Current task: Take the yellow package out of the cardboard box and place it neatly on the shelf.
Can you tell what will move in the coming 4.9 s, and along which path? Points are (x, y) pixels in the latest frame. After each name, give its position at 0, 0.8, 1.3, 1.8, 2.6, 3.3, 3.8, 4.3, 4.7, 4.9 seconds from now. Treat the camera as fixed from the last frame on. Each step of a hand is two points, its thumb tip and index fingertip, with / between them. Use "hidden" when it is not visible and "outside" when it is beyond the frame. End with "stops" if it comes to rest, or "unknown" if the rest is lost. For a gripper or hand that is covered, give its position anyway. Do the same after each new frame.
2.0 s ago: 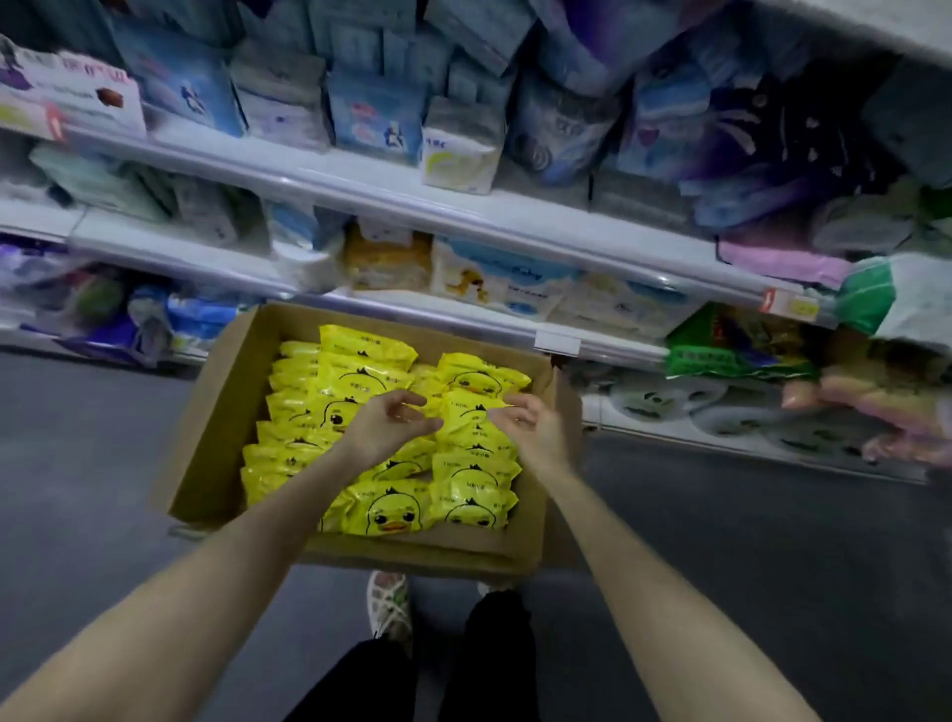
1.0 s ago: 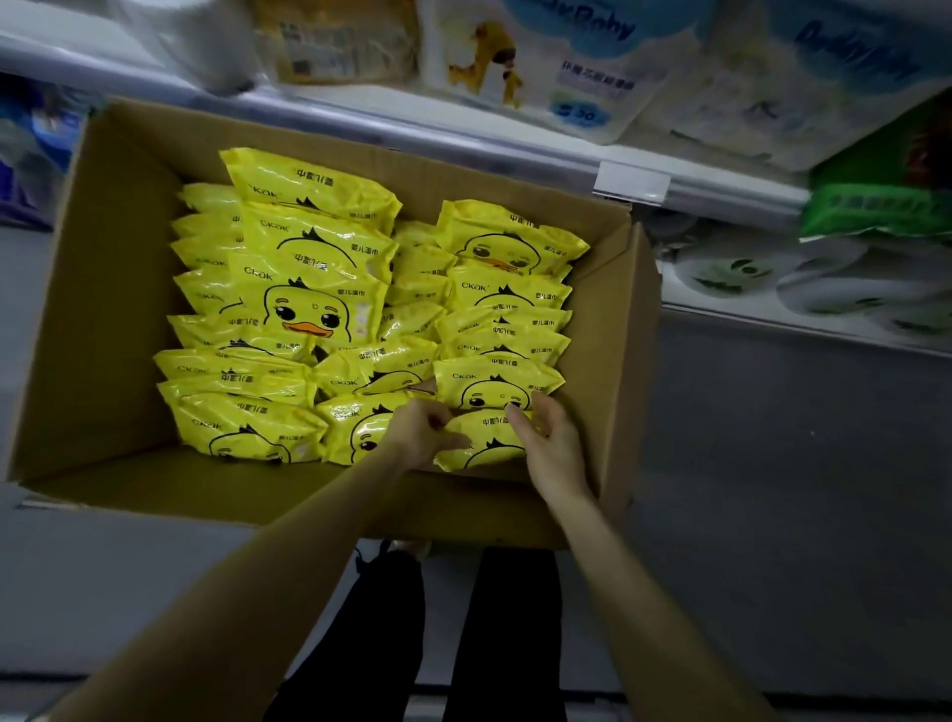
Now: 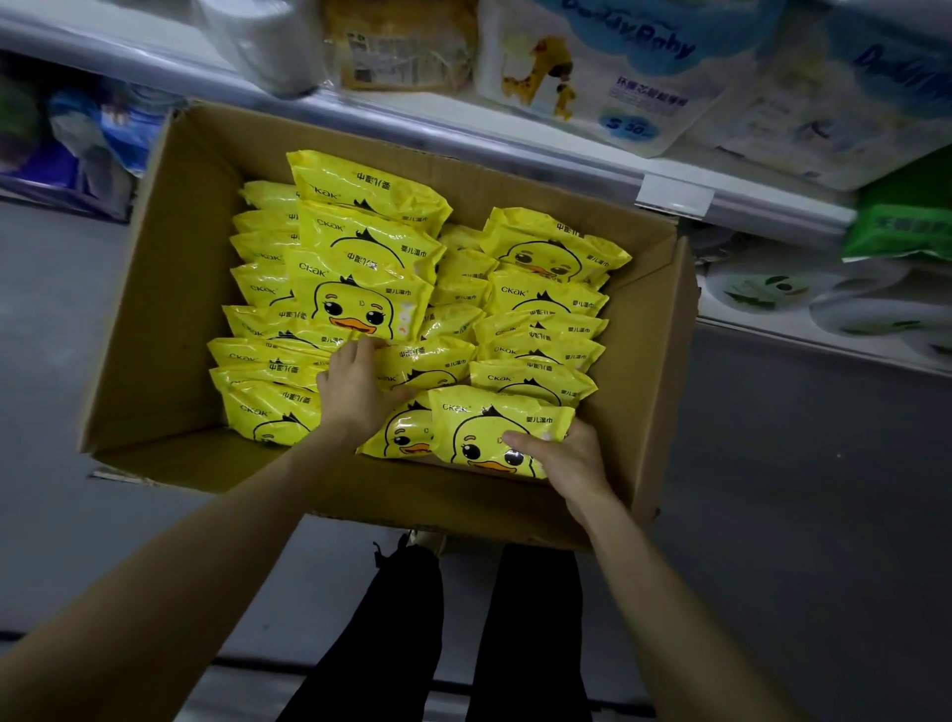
yellow duck wipes pack: (498, 433) (609, 388) hidden hidden hidden hidden hidden hidden hidden hidden
yellow duck wipes pack: (424, 365) (491, 272) hidden hidden hidden hidden hidden hidden hidden hidden
left hand: (413, 385)/(379, 342) (467, 266)/(432, 283) unknown
right hand: (501, 434)/(518, 414) (621, 392)/(643, 352) unknown

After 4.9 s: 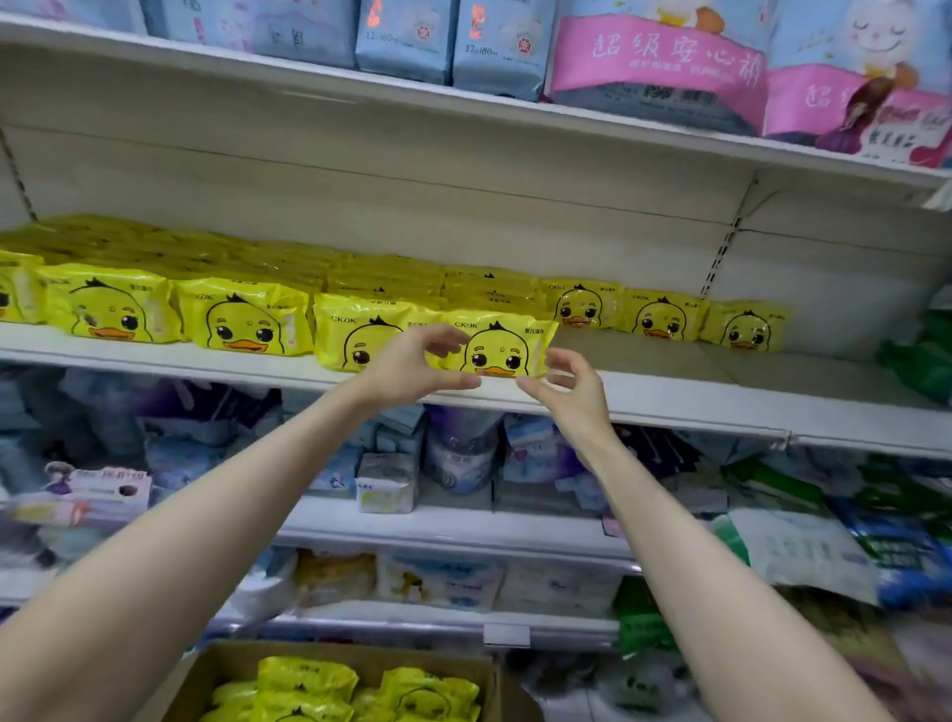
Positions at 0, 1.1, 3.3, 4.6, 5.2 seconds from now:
yellow duck wipes pack: hidden outside outside (627, 475) (687, 340)
yellow duck wipes pack: hidden outside outside (492, 417) (643, 284)
left hand: (480, 377)/(473, 338) outside outside (498, 411)/(476, 372) (617, 279)/(602, 255)
right hand: (516, 375)/(541, 350) outside outside (645, 476)/(659, 458) (697, 339)/(702, 331)

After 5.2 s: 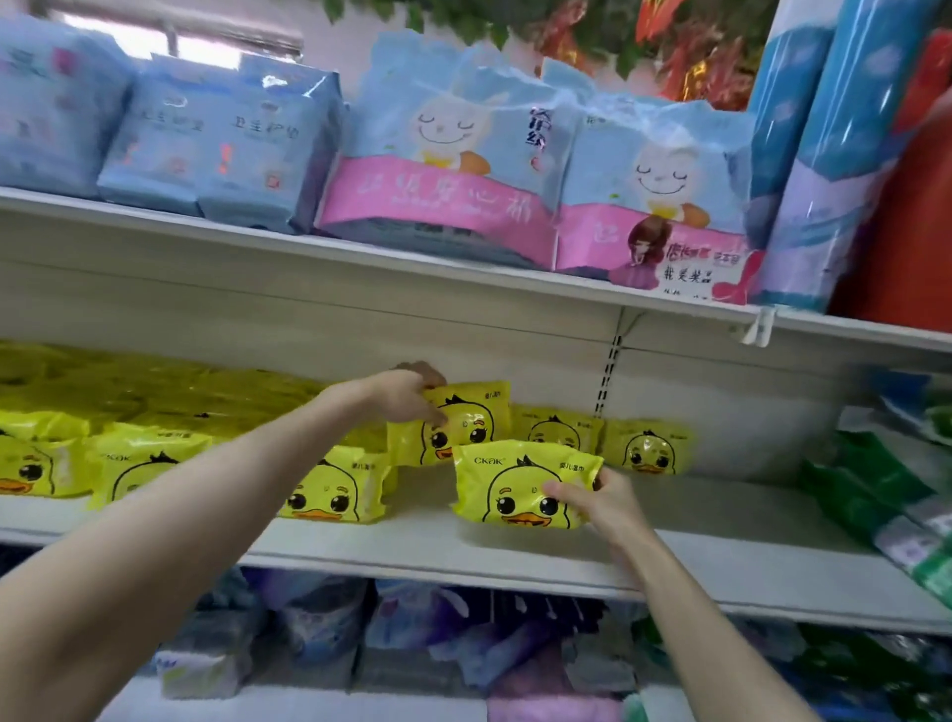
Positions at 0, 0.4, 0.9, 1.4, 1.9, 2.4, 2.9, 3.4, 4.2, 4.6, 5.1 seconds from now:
yellow duck wipes pack: (525, 484) (519, 465) (512, 470) (468, 445) (462, 444) (446, 448) stops
left hand: (451, 411)/(445, 381) (461, 412)/(457, 401) (454, 425)/(454, 412) (449, 432)/(438, 419) (436, 426)/(433, 410) (436, 418)/(434, 393) (328, 529)/(333, 480) outside outside outside outside
right hand: (538, 482)/(554, 469) (526, 449)/(542, 466) (523, 470)/(539, 465) (480, 448)/(485, 434) (480, 460)/(490, 434) (489, 454)/(518, 424) (387, 520)/(413, 495) outside outside outside outside

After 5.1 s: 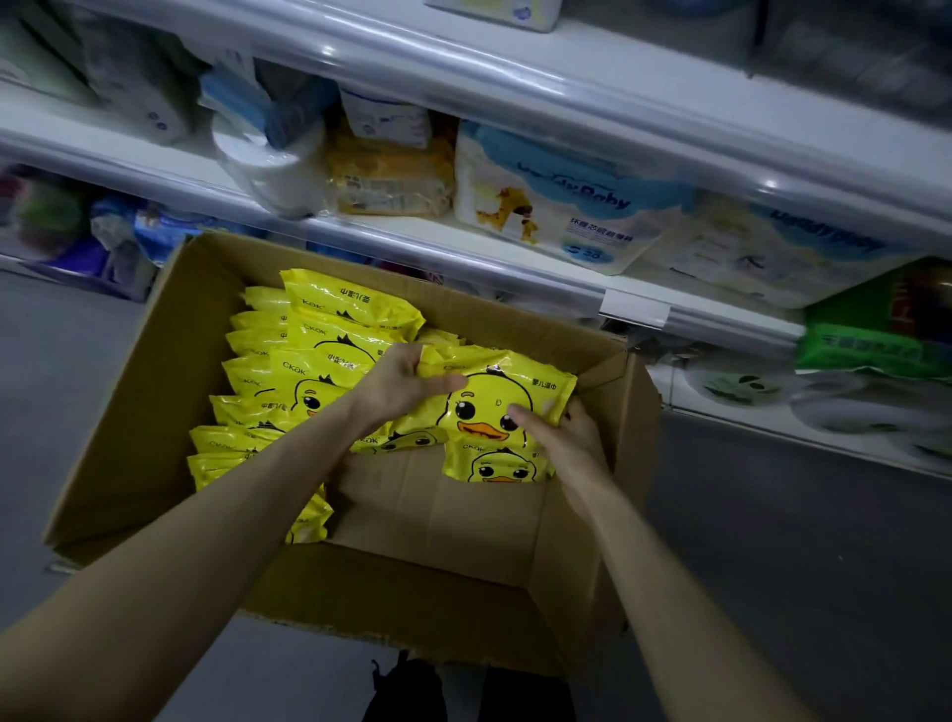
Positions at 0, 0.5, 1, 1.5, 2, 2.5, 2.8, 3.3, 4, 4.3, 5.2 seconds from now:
yellow duck wipes pack: (503, 399) (468, 421) (485, 438) (786, 333) hidden hidden hidden hidden hidden hidden hidden
yellow duck wipes pack: (317, 390) (334, 402) (355, 418) (418, 257) hidden hidden hidden hidden hidden hidden hidden
left hand: (468, 378)/(465, 378) (346, 405)/(268, 360) (373, 417)/(312, 385) (389, 278)/(357, 202) unknown
right hand: (504, 408)/(525, 391) (481, 433)/(497, 416) (494, 450)/(511, 433) (811, 373)/(861, 336) unknown

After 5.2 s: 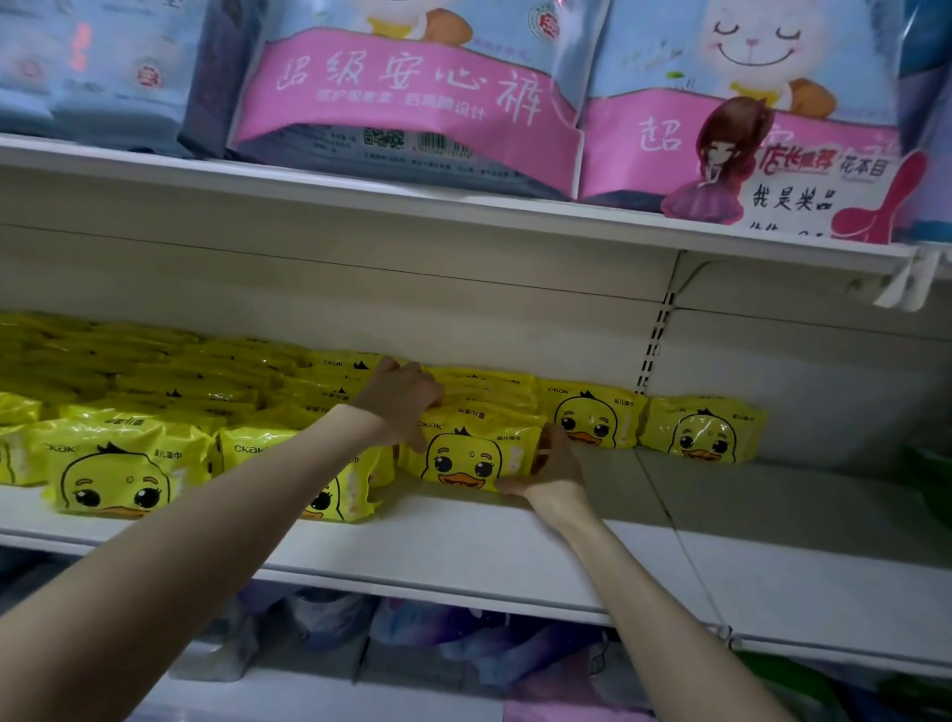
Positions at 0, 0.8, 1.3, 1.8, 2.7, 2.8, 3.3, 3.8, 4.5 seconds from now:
left hand: (431, 445)/(438, 398) (423, 439)/(421, 379) (295, 551)/(299, 466) outside outside outside outside outside outside
right hand: (492, 485)/(523, 432) (490, 463)/(538, 407) (375, 521)/(421, 472) outside outside outside outside outside outside

